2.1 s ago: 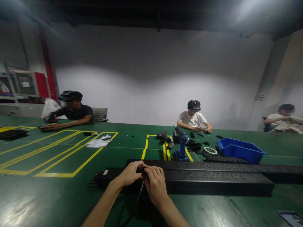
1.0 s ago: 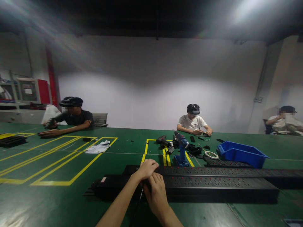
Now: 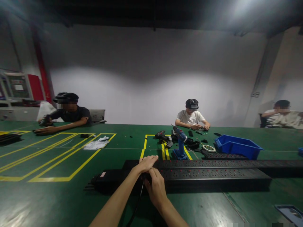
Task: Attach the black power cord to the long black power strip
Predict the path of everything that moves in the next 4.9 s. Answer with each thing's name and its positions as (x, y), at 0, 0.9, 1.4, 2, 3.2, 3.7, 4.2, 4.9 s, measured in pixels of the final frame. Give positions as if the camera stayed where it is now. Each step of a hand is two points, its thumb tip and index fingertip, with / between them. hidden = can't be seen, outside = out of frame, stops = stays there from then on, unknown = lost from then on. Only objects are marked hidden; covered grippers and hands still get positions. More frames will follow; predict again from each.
black power cord with plug: (141, 193) (138, 206) (138, 205) (137, 209) stops

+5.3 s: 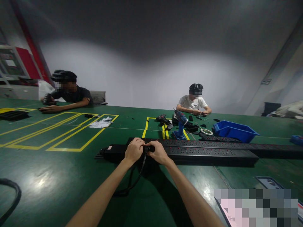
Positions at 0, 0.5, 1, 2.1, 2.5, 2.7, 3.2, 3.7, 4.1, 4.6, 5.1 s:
black power cord with plug: (140, 173) (140, 174) (139, 172) (139, 173) (139, 173) (140, 172) (138, 174) (139, 174) (139, 174) (139, 174) (137, 167)
left hand: (142, 145)/(146, 145) (142, 145)/(146, 145) (141, 145)/(146, 145) (144, 144)/(143, 135) (144, 144)/(146, 139) (144, 144)/(146, 140) stops
right hand: (147, 152)/(146, 146) (147, 152)/(146, 145) (147, 151)/(146, 145) (147, 153)/(146, 145) (147, 152)/(146, 145) (148, 153)/(146, 145) (146, 153)/(145, 145) (147, 152)/(145, 145) (148, 152)/(145, 144) (148, 151)/(146, 144) (150, 145)/(149, 140)

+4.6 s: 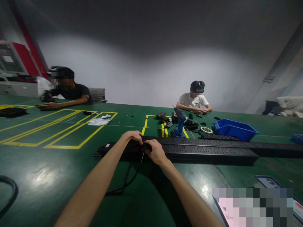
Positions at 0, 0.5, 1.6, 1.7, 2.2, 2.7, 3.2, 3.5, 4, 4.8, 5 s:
black power cord with plug: (137, 172) (135, 165) (135, 190) (135, 191) (136, 188) (137, 186) (137, 186) (136, 187) (135, 187) (144, 177) (143, 177)
long black power strip: (178, 153) (178, 153) (178, 153) (178, 153) (179, 153) (177, 153) (174, 152) (172, 152) stops
left hand: (141, 143)/(143, 138) (142, 143)/(143, 139) (131, 154)/(129, 134) (129, 156)/(128, 135) (129, 155)/(127, 134) (123, 155)/(124, 137) (119, 153)/(123, 140) (119, 153)/(122, 140) (130, 133)/(133, 131) (145, 152)/(153, 146) (145, 151)/(151, 146)
right hand: (147, 149)/(144, 142) (148, 143)/(147, 138) (135, 173)/(130, 162) (136, 172)/(130, 161) (136, 171)/(131, 161) (136, 172)/(132, 162) (136, 171)/(132, 161) (135, 172)/(132, 162) (134, 175)/(133, 160) (152, 155)/(151, 147) (150, 156)/(150, 148)

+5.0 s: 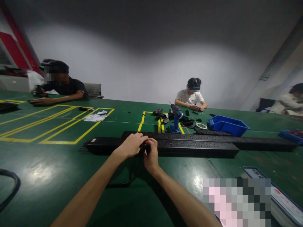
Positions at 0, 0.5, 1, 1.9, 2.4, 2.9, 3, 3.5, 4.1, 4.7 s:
black power cord with plug: (139, 170) (124, 167) (124, 167) (130, 166) (131, 166) (130, 166) (131, 166) (130, 164) (129, 166) (130, 167)
left hand: (141, 146)/(147, 141) (139, 140)/(141, 133) (141, 142)/(145, 135) (140, 143)/(143, 137) (133, 141)/(143, 136) (154, 131)/(154, 130) (155, 131)/(153, 131) (154, 127)/(150, 133) (152, 128)/(148, 132) (149, 130)/(146, 132)
right hand: (146, 151)/(146, 143) (136, 166)/(134, 164) (136, 166)/(135, 164) (134, 160)/(132, 155) (140, 157)/(133, 150) (137, 159)/(134, 148) (137, 159)/(134, 148) (139, 153)/(135, 150) (136, 148)/(137, 161) (136, 150)/(137, 161)

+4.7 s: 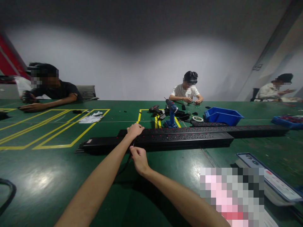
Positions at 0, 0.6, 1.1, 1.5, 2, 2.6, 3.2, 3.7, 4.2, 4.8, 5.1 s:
right hand: (131, 146)/(133, 157) (131, 149)/(132, 158) (132, 136)/(133, 143) (131, 141)/(134, 147) (132, 142)/(134, 147) (144, 142)/(144, 136) (139, 144)/(136, 135) (136, 141)/(132, 137) (140, 142)/(138, 140) (143, 140)/(142, 139) (149, 128)/(145, 126)

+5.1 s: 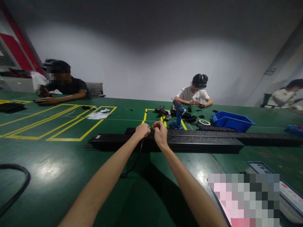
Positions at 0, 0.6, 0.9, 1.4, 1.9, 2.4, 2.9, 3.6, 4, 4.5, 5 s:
left hand: (151, 129)/(150, 130) (151, 127)/(148, 129) (152, 127)/(148, 130) (151, 124)/(148, 129) (137, 133)/(141, 132) (139, 137)/(142, 136) (139, 137)/(142, 136) (142, 134)/(143, 135) (141, 134)/(143, 135) (138, 135)/(142, 135) (138, 136)/(143, 135)
right hand: (157, 129)/(154, 126) (145, 145)/(143, 138) (144, 142)/(142, 139) (151, 143)/(150, 139) (151, 145)/(150, 138) (146, 144)/(146, 134) (146, 144)/(147, 135) (146, 143)/(147, 136) (146, 144)/(147, 136) (146, 143)/(147, 135) (146, 142)/(147, 133)

